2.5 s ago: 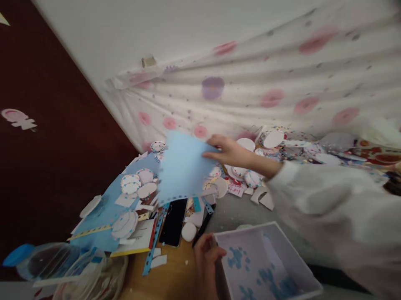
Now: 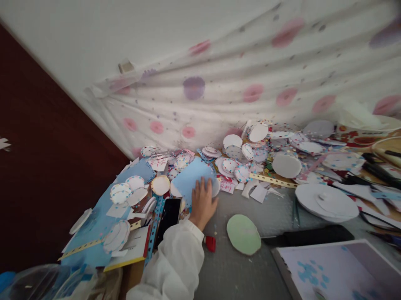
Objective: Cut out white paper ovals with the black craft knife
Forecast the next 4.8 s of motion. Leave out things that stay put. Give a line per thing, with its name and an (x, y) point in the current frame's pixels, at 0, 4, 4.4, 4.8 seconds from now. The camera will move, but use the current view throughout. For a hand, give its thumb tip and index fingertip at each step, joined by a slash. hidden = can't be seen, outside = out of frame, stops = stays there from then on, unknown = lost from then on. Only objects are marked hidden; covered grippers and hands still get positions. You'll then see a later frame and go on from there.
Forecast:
light blue paper sheet with punched edges: (193, 179) (109, 193) stops
stack of white paper ovals: hidden (258, 274) (264, 285) (219, 270)
left hand: (214, 192)/(212, 180) (291, 295)/(244, 236) (272, 297)/(248, 246) (212, 261)/(225, 238)

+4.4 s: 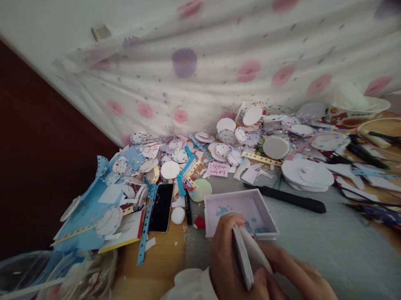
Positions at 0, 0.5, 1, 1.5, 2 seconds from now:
stack of white paper ovals: (249, 254) (208, 245) (202, 269) (205, 269) (213, 259)
single white paper oval: hidden (278, 198) (229, 189) (210, 199) (78, 202)
black craft knife: (287, 197) (287, 197) (287, 197) (280, 196) (274, 194)
left hand: (256, 264)/(236, 222) (201, 237)/(214, 217) (198, 272)/(218, 265) (209, 262)/(221, 267) (210, 270)/(224, 242)

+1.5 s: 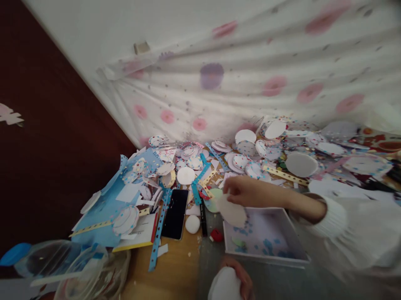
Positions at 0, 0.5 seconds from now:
stack of white paper ovals: (226, 286) (238, 276)
single white paper oval: (232, 210) (110, 195)
left hand: (231, 279)/(243, 288) (239, 288)/(249, 259)
right hand: (217, 195)/(222, 194) (307, 226)/(296, 220)

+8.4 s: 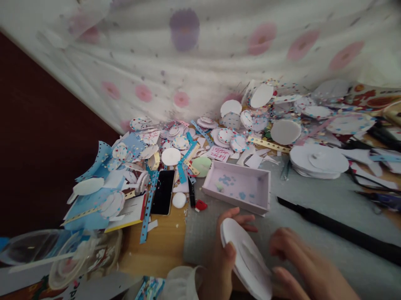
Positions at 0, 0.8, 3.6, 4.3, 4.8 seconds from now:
stack of white paper ovals: (246, 258) (234, 242) (242, 231) (231, 228) (233, 224)
black craft knife: (338, 229) (338, 229) hidden (261, 238) (261, 239)
left hand: (227, 245)/(237, 214) (236, 228)/(239, 211) (240, 230)/(247, 219) (226, 220)/(227, 213) (226, 217)/(224, 211)

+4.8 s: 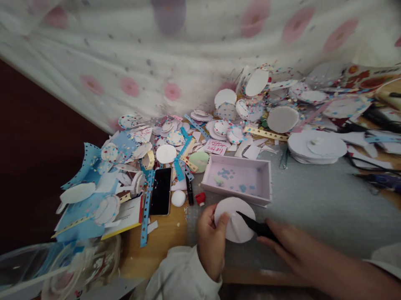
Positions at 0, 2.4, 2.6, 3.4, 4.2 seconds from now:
stack of white paper ovals: (235, 219) (252, 234) (249, 232) (244, 228) (236, 239)
black craft knife: (264, 231) (346, 205) stops
left hand: (228, 212)/(225, 206) (243, 229)/(230, 217) unknown
right hand: (260, 236)/(258, 239) (253, 240)/(262, 242) (252, 229)/(257, 240) (251, 220)/(251, 237) (254, 244)/(247, 246)

